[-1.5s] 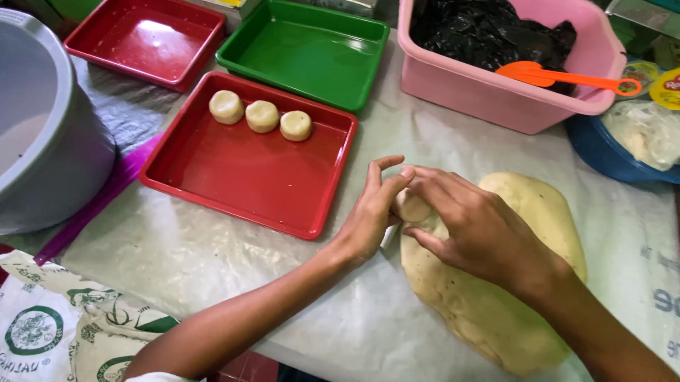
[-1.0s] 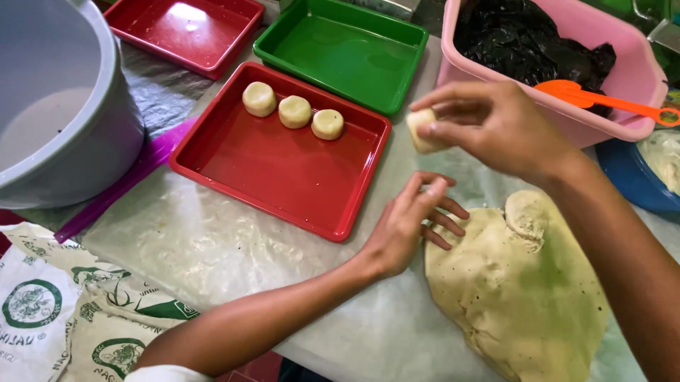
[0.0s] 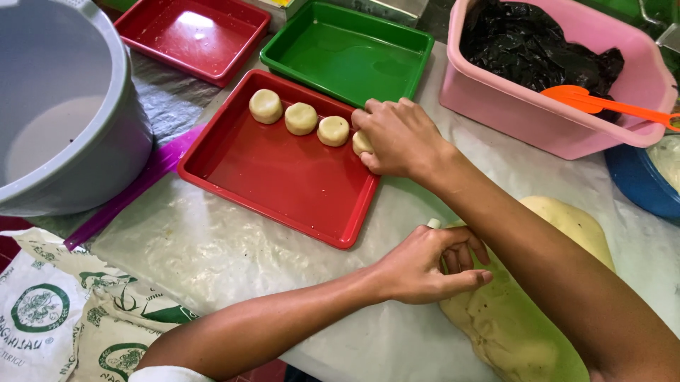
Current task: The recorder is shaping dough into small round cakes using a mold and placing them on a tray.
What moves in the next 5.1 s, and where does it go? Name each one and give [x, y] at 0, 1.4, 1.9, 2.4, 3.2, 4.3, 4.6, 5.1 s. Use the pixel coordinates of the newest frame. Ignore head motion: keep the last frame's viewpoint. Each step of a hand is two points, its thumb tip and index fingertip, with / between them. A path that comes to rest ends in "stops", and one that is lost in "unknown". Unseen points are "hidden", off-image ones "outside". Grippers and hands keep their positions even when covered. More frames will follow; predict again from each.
small round dough cake: [363, 143] [421, 155] stops
small dough ball: hidden hidden hidden hidden [675, 263] [619, 227] [590, 227] [561, 219]
left hand: [478, 278]/[480, 262] [634, 272]/[638, 239] [639, 247]/[600, 212] [654, 257]/[629, 237] [652, 257]/[631, 270] [593, 246]/[622, 206] [619, 230]/[607, 214] [606, 227]/[581, 225]
right hand: [369, 153]/[366, 128] [573, 228]/[576, 207] [602, 233]/[612, 238] [659, 221]/[644, 269] outside [644, 250]/[627, 211] [614, 260]/[623, 240] [622, 285]/[622, 252]

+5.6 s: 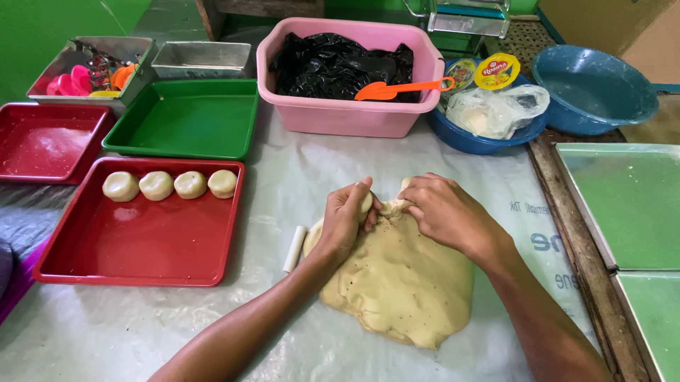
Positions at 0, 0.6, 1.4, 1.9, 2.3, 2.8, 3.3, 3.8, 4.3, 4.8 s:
small dough ball: [363, 204] [365, 206] [351, 215] [361, 212] [363, 215] [360, 212] [360, 212] [387, 207] [423, 200] [413, 209]
left hand: [366, 180]/[379, 206] [383, 194]/[383, 195] [355, 195]/[381, 185] [360, 172]/[377, 201] [359, 170]/[375, 215] [355, 169]/[373, 206] [360, 186]/[373, 180] [344, 173]/[392, 160] [334, 170]/[373, 175] [350, 175]/[371, 169]
right hand: [408, 207]/[408, 212] [416, 207]/[417, 223] [388, 211]/[375, 195] [381, 209]/[364, 177] [389, 194]/[378, 179] [389, 196]/[379, 183] [387, 190]/[381, 173] [375, 189]/[381, 186] [397, 175]/[419, 211] [413, 184]/[409, 205]

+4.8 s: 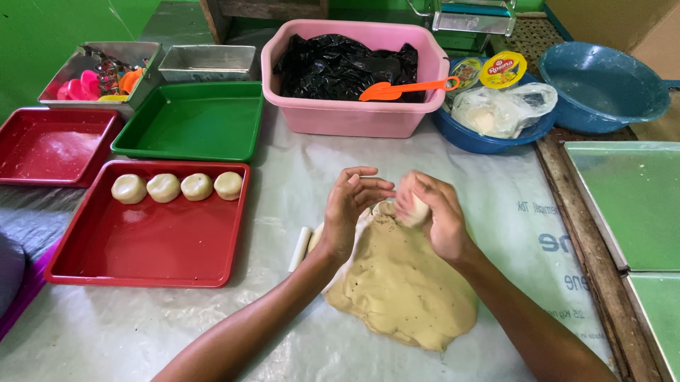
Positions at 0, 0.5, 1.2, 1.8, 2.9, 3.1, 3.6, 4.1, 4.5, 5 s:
small dough ball: [415, 208] [372, 216] [376, 216] [369, 215] [364, 228] [365, 227] [365, 227] [361, 227] [364, 228] [363, 213]
left hand: [353, 175]/[374, 169] [378, 187]/[392, 195] [389, 182]/[388, 213] [386, 209]/[386, 192] [388, 203]/[371, 231] [388, 201]/[373, 229] [387, 203]/[373, 227] [383, 204]/[370, 225] [384, 206]/[374, 226] [387, 205]/[378, 215]
right hand: [415, 183]/[411, 205] [367, 211]/[365, 196] [388, 207]/[382, 200] [405, 191]/[399, 186] [396, 214]/[391, 210] [396, 213]/[392, 209] [394, 214]/[390, 211] [397, 215]/[392, 218] stops

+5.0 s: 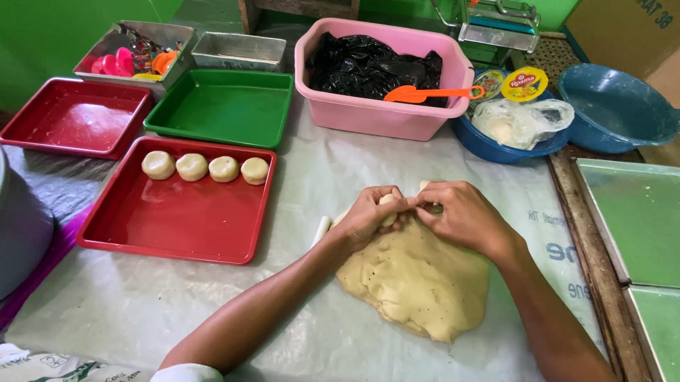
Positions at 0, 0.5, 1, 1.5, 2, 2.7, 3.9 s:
small dough ball: [388, 209] [400, 200] [404, 207] [408, 215] [433, 226] [406, 225] [423, 222]
left hand: [413, 203]/[403, 212] [412, 174]/[418, 187] [357, 137]/[404, 142] [380, 155]/[404, 130] [417, 232]/[423, 140] [394, 191]/[381, 123] [413, 193]/[419, 141]
right hand: [418, 211]/[421, 215] [413, 189]/[407, 167] [404, 194]/[390, 180] [428, 188]/[414, 150] [457, 189]/[426, 152] [428, 211]/[406, 163] [442, 214]/[431, 144]

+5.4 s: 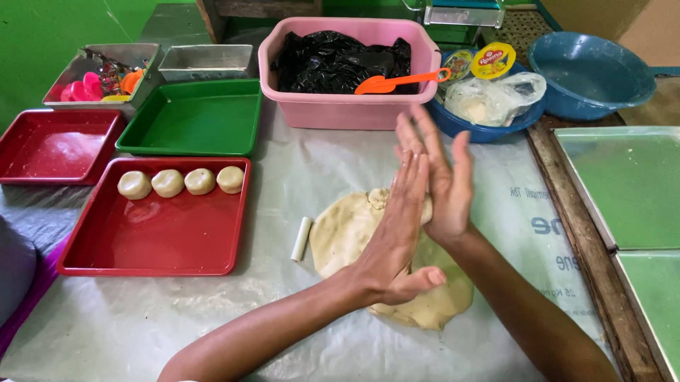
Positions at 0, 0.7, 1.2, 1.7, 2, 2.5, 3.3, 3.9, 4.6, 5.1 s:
small dough ball: [424, 209] [403, 205] [431, 204] [413, 209] [359, 206] [368, 212] [383, 204] [393, 200] [418, 205] [372, 183]
left hand: [450, 285]/[424, 154] [400, 228]/[397, 125] [447, 266]/[434, 154] [434, 260]/[400, 150] [335, 156]/[323, 95] [346, 176]/[348, 111] [380, 186]/[354, 127] [402, 199]/[366, 122] [423, 211]/[401, 163] [380, 176]/[353, 156]
right hand: [473, 138]/[417, 98] [422, 186]/[411, 156] [476, 138]/[430, 95] [484, 157]/[419, 101] [396, 189]/[353, 159] [401, 185]/[361, 151] [430, 184]/[387, 124] [438, 167]/[398, 118] [474, 153]/[429, 105] [366, 214]/[358, 156]

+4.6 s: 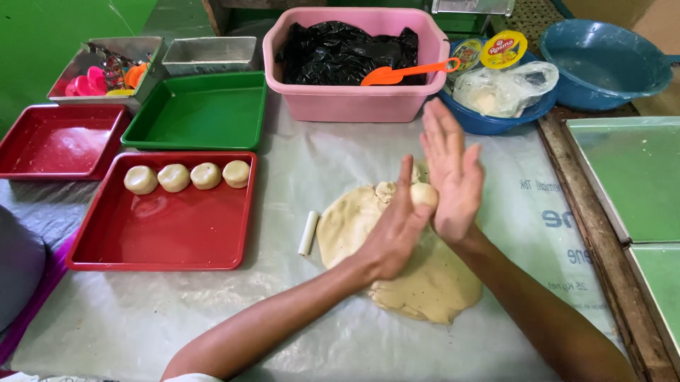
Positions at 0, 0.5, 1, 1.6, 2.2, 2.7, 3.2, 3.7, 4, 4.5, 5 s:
small dough ball: [423, 197] [376, 175] [370, 189] [372, 206] [378, 200] [370, 195] [358, 190] [351, 193] stops
left hand: [428, 203]/[406, 154] [384, 168]/[357, 148] [377, 189]/[351, 150] [381, 198]/[354, 158] [388, 203]/[352, 153] [379, 188]/[349, 154] [380, 190]/[359, 151] [378, 210]/[363, 163] [377, 210]/[363, 164] [380, 213]/[360, 166] [377, 208]/[354, 160]
right hand: [481, 144]/[436, 95] [371, 206]/[362, 147] [351, 209]/[348, 163] [349, 229]/[344, 197] [356, 221]/[347, 184] [351, 213]/[347, 187] [354, 206]/[349, 168] [352, 204]/[337, 186] [351, 208]/[337, 181] [358, 204]/[337, 186] [359, 198]/[341, 180]

